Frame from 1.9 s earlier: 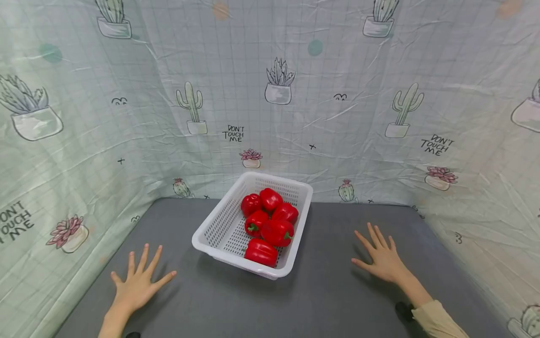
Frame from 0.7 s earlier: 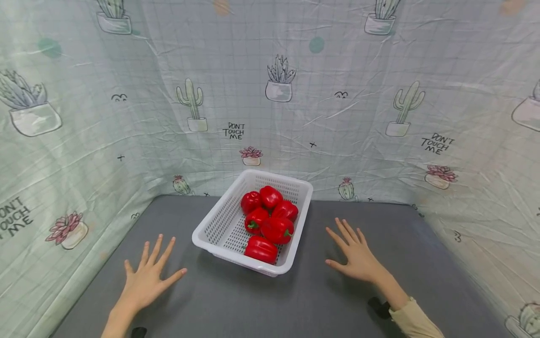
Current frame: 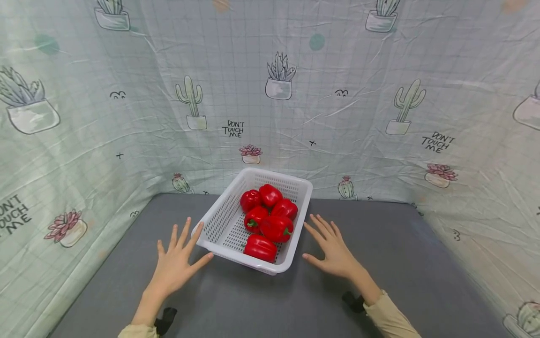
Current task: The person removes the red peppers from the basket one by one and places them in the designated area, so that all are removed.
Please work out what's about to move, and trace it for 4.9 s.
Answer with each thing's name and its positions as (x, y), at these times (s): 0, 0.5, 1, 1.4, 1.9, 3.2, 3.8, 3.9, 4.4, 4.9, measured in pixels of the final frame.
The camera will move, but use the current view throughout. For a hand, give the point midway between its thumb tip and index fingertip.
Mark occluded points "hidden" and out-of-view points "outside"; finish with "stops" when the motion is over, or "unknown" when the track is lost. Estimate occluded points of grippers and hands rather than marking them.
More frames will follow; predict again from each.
red bell pepper: (277, 228) (277, 228) (277, 228) (277, 228) (270, 227) (274, 226) (279, 223) (281, 222) (296, 219) (312, 216)
left hand: (205, 241) (216, 233) (214, 228) stops
right hand: (303, 241) (289, 233) (276, 229) (271, 228) (268, 228) (269, 228) (273, 223) (275, 222) (288, 218) (307, 215)

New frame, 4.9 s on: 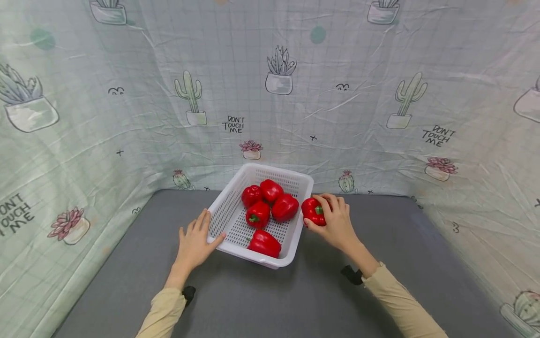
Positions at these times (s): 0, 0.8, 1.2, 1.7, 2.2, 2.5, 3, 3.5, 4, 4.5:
red bell pepper: (314, 211) (337, 211) (339, 210) (341, 206) (341, 200) (341, 198) (334, 200) stops
right hand: (309, 210) (327, 212) (332, 211) (335, 206) (335, 199) (335, 196) (328, 195) (327, 198) stops

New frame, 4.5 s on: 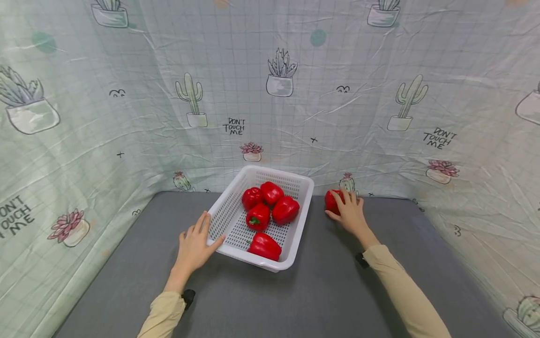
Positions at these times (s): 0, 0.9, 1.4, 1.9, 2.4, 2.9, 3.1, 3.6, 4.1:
right hand: (327, 202) (317, 216) (305, 224) (287, 238) (272, 243) (260, 244) (255, 245) stops

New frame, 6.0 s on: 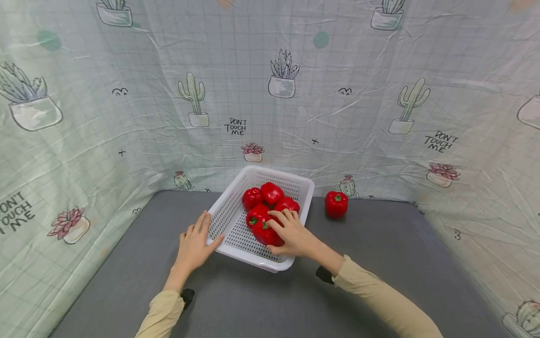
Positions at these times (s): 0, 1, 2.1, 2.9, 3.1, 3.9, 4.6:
red bell pepper: (268, 232) (295, 224) (346, 220) (367, 213) (367, 210) (363, 205) (358, 205)
right hand: (266, 239) (296, 233) (346, 227) (366, 210) (365, 208) (361, 203) (357, 203)

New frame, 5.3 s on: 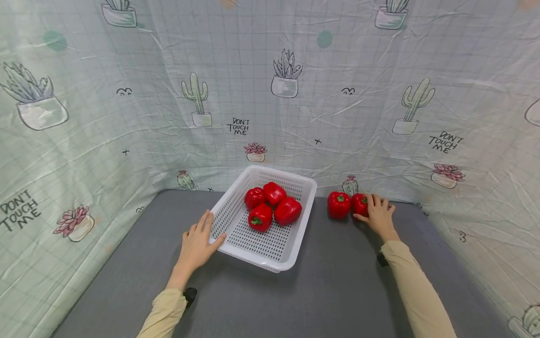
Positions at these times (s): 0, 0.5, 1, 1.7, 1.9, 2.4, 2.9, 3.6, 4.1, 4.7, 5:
right hand: (359, 206) (359, 206) (358, 208) (337, 201) (328, 199) (292, 183) (259, 171) (247, 190) (248, 207) (250, 215) (252, 223)

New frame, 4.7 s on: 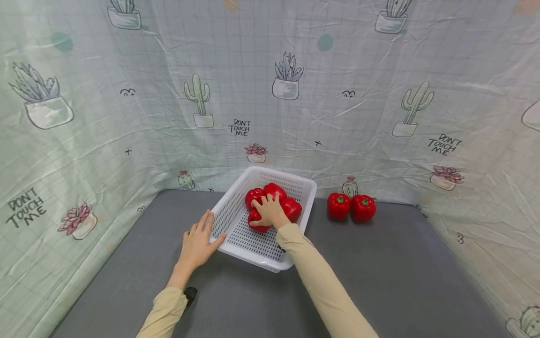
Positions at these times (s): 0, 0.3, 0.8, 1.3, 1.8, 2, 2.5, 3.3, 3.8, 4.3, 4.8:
red bell pepper: (258, 220) (256, 222) (256, 222) (256, 223) (251, 215) (251, 211) (257, 204) (275, 212) (290, 218) (313, 224) (331, 230)
right hand: (251, 215) (253, 223) (256, 222) (254, 221) (247, 214) (247, 210) (252, 206) (270, 212) (285, 219) (309, 223) (326, 228)

